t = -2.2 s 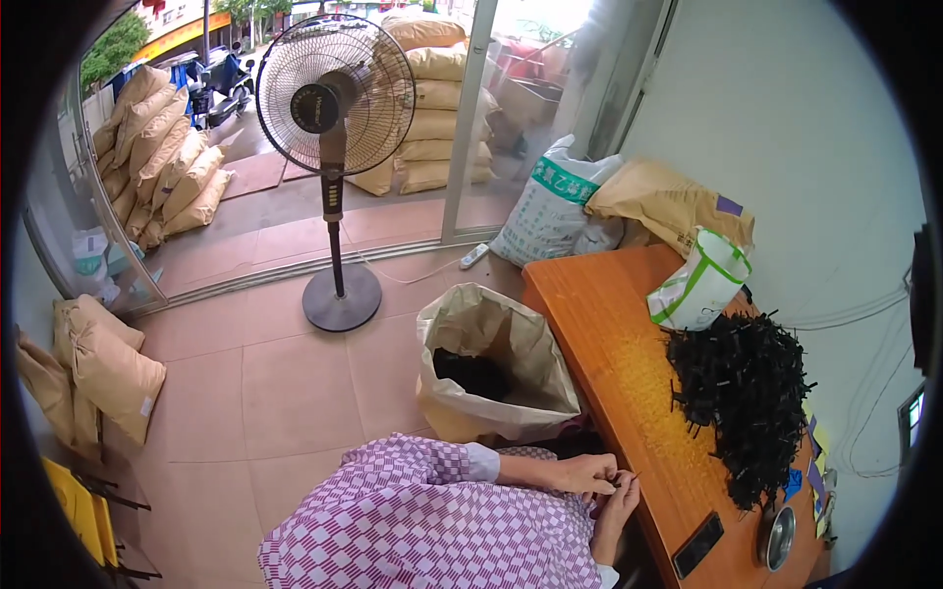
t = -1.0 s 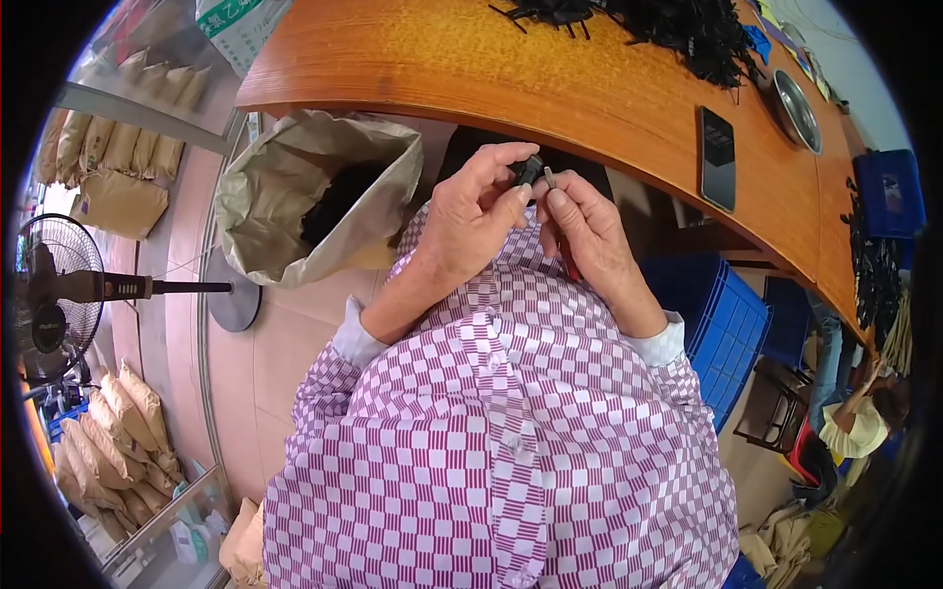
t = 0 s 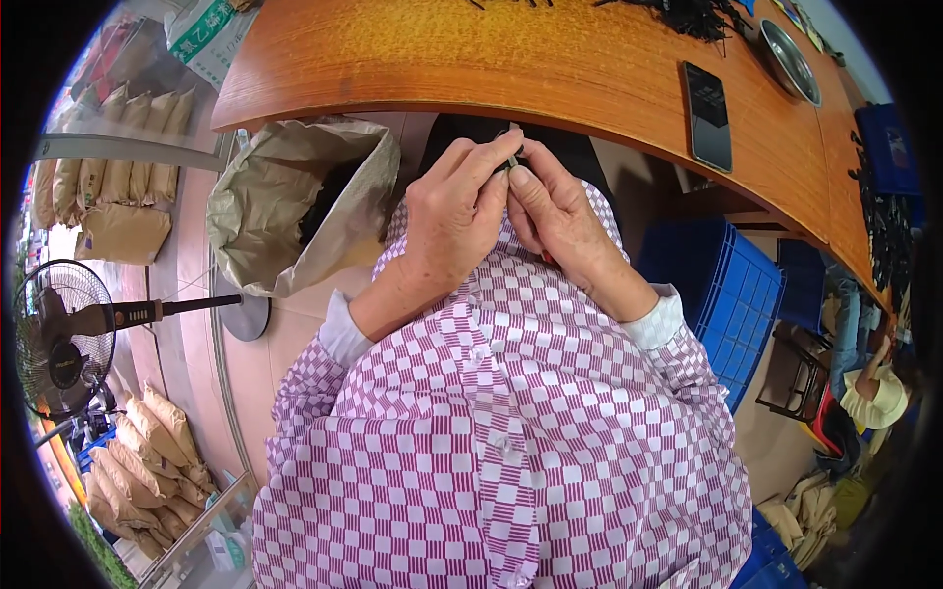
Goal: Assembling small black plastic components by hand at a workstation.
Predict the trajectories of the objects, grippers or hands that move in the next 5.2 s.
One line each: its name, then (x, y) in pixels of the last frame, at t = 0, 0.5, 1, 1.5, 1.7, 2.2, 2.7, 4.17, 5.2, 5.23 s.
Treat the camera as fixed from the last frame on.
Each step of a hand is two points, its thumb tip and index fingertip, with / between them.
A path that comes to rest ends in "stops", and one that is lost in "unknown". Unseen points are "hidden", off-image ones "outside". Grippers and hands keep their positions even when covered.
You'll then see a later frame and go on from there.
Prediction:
small red-handled trimming knife: (526, 203) (552, 198) (554, 191) (514, 186) (508, 188) (489, 169) hidden (517, 159) (574, 172) (577, 168)
small black plastic part: (514, 153) (474, 145) (515, 177) (490, 173) (485, 176) (473, 167) hidden hidden hidden hidden
small black plastic part: hidden hidden hidden hidden hidden hidden outside (507, 143) (513, 128) (519, 132)
left hand: (497, 173)/(515, 136) (472, 156)/(470, 117) (503, 184)/(518, 143) (496, 196)/(498, 149) (492, 198)/(490, 161) (484, 183)/(471, 153) (316, 197)/(302, 169) (502, 163)/(509, 122) (509, 126)/(512, 94) (516, 131)/(520, 98)
right hand: (516, 168)/(495, 149) (529, 156)/(514, 147) (531, 165)/(527, 169) (515, 182)/(513, 200) (508, 186)/(500, 202) (483, 170)/(480, 186) (478, 11)/(494, 3) (518, 150)/(497, 138) (552, 133)/(545, 135) (555, 131)/(547, 134)

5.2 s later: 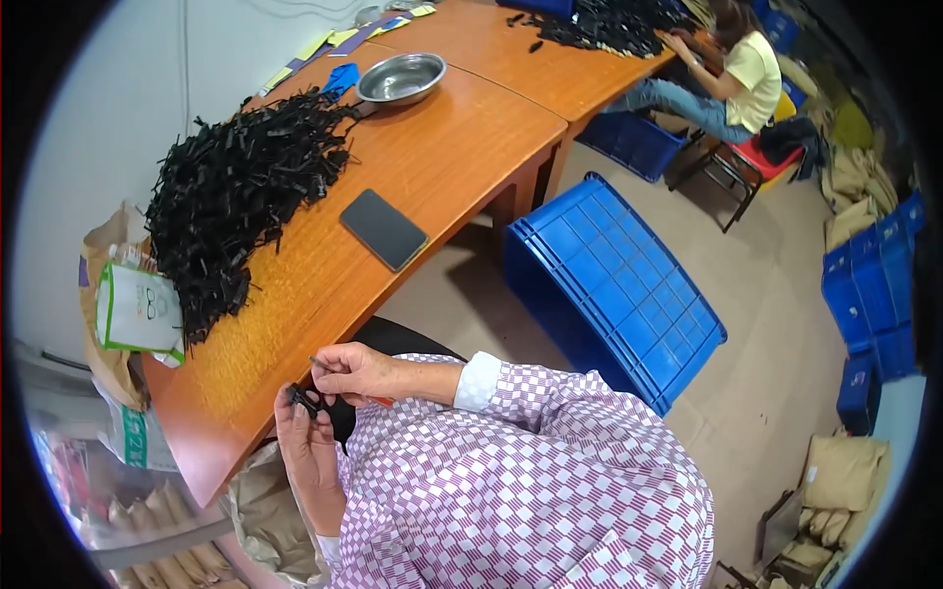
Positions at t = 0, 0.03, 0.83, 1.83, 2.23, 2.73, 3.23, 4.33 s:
small red-handled trimming knife: (354, 383) (352, 380) (332, 393) hidden hidden (320, 382) (317, 407) (324, 395)
small black plastic part: (305, 401) (308, 399) (328, 406) (266, 490) hidden hidden hidden hidden
small black plastic part: hidden hidden hidden hidden (273, 246) (302, 387) (310, 407) (314, 399)
left hand: (300, 406)/(288, 382) (303, 405)/(292, 380) (345, 415)/(323, 391) (275, 491)/(260, 482) (284, 451)/(254, 435) (320, 390)/(297, 368) (323, 412)/(305, 402) (324, 401)/(307, 394)
right hand: (318, 384)/(320, 385) (317, 382)/(320, 383) (334, 401)/(350, 408) (284, 292)/(274, 282) (288, 256)/(282, 249) (301, 382)/(310, 387) (312, 406)/(321, 408) (325, 397)/(328, 402)

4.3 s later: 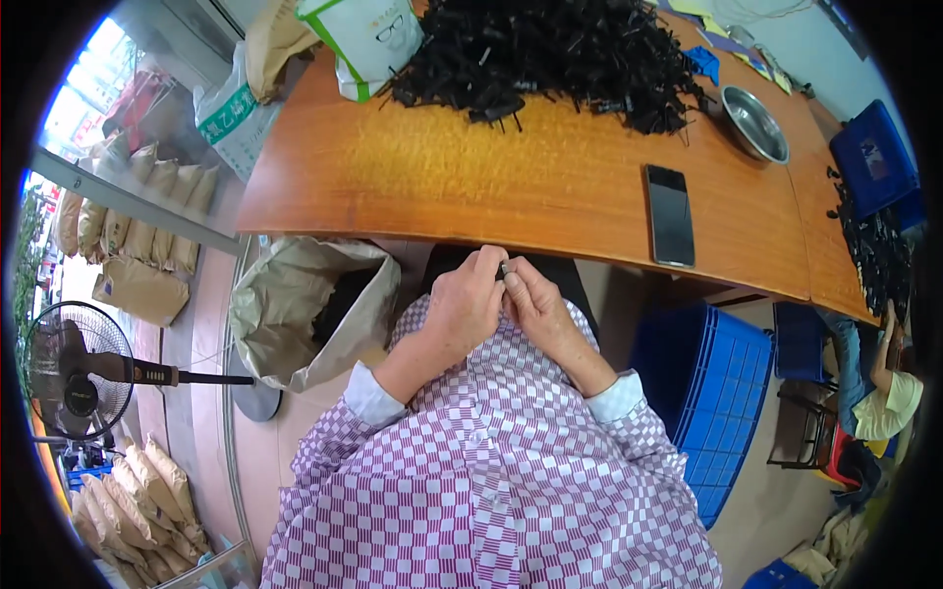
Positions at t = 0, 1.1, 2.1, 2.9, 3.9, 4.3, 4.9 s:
small red-handled trimming knife: (508, 275) (524, 276) (496, 302) (577, 176) (545, 302) (506, 280) (526, 309)
small black plastic part: (501, 271) (491, 285) (465, 259) hidden hidden hidden hidden
small black plastic part: hidden hidden hidden (531, 119) (516, 263) (496, 265) (496, 258)
left hand: (506, 281)/(502, 261) (499, 297)/(506, 262) (457, 274)/(461, 245) (456, 242)/(442, 197) (519, 279)/(521, 244) (497, 277)/(500, 246) (494, 266)/(494, 237)
right hand: (509, 279)/(501, 283) (504, 277)/(498, 268) (470, 261)/(457, 256) (544, 139)/(549, 152) (539, 264)/(520, 249) (505, 274)/(494, 259) (509, 266)/(494, 255)

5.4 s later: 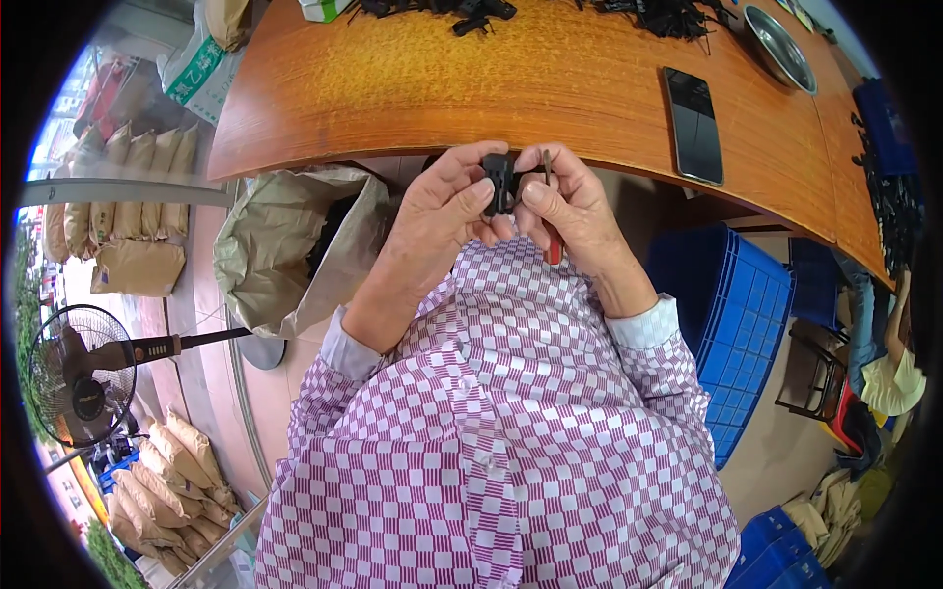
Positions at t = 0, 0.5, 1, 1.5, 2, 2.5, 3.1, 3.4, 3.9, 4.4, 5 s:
small red-handled trimming knife: (551, 209) (548, 224) (479, 204) (499, 132) (515, 75) (528, 32) (469, 138) (480, 142) (499, 149) (500, 166) (507, 155)
small black plastic part: (498, 181) (506, 206) (461, 200) hidden hidden hidden hidden hidden hidden hidden hidden
small black plastic part: (469, 25) (469, 25) (469, 25) (469, 25) (469, 25) (490, 6) (441, 136) (470, 132) (476, 144) (486, 159) (452, 141)
left hand: (484, 184)/(495, 150) (502, 227)/(515, 181) (470, 212)/(460, 181) (318, 232)/(305, 210) (454, 170)/(446, 128) (472, 174)/(470, 130) (464, 163)/(458, 111) (476, 145)/(476, 103) (483, 162)/(476, 125) (494, 170)/(481, 142) (454, 139)/(456, 121)
right hand: (526, 182)/(518, 178) (512, 204)/(514, 209) (476, 202)/(471, 213) (505, 37)/(516, 29) (503, 43)/(492, 27) outside/(482, 7) (452, 150)/(455, 150) (482, 129)/(480, 120) (500, 144)/(491, 157) (497, 160)/(496, 172) (504, 143)/(499, 153)

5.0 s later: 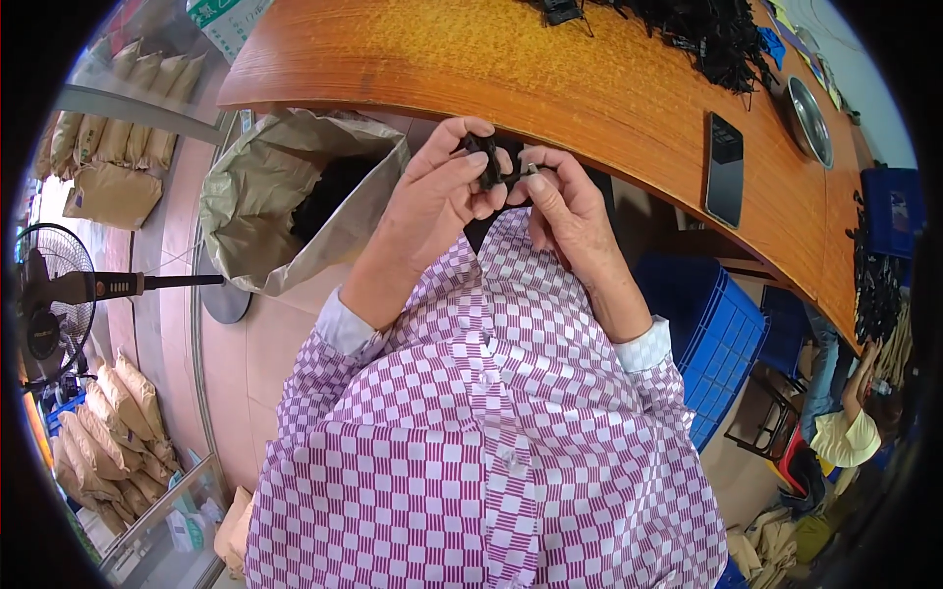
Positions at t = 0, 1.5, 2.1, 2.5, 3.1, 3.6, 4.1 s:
small red-handled trimming knife: (536, 186) (540, 223) (535, 233) (573, 145) (608, 61) hidden hidden
small black plastic part: (483, 159) (514, 152) (515, 172) hidden hidden hidden hidden
small black plastic part: (561, 10) (561, 10) (561, 10) (561, 10) (576, 45) (581, 157) (564, 171)
left hand: (486, 160)/(492, 136) (504, 174)/(512, 129) (507, 187)/(520, 146) (351, 170)/(346, 138) (516, 117)/(507, 95) (570, 134)/(577, 148) (555, 151)/(559, 147)
right hand: (538, 174)/(528, 179) (533, 169)/(504, 154) (523, 179)/(497, 167) (507, 115)/(506, 95) (592, 54)/(601, 48) (600, 172)/(606, 167) (575, 198)/(583, 185)

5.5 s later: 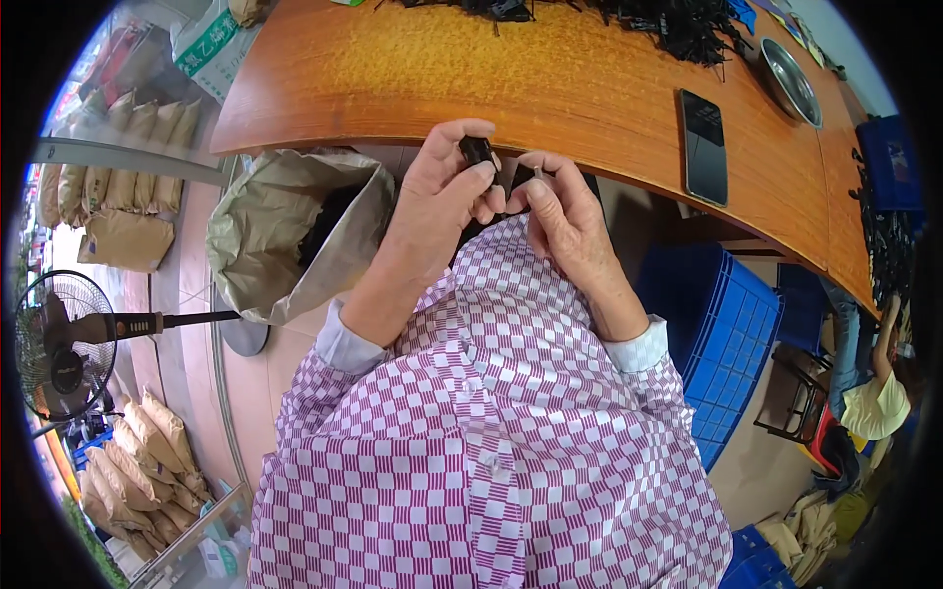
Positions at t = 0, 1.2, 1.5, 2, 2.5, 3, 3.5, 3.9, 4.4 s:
small red-handled trimming knife: (541, 186) (505, 241) (505, 239) (524, 218) (543, 197) (561, 177) (553, 207) (562, 183) (544, 202)
small black plastic part: (479, 156) (450, 174) (466, 172) (288, 209) hidden hidden hidden hidden hidden
small black plastic part: hidden (509, 9) (509, 9) (509, 9) (524, 23) (480, 143) (504, 203) (514, 179) (495, 202)
left hand: (493, 171)/(488, 136) (470, 191)/(468, 144) (473, 188)/(479, 148) (301, 211)/(290, 182) (472, 134)/(465, 106) (487, 140)/(490, 117) (498, 194)/(501, 166) (489, 201)/(467, 136) (511, 233)/(487, 159)
right hand: (531, 182)/(522, 183) (485, 181)/(463, 168) (485, 182)/(461, 165) (528, 24)/(539, 10) (541, 41)/(549, 36) (544, 127)/(529, 137) (531, 170)/(516, 180) (523, 171)/(522, 173) (507, 197)/(511, 198)

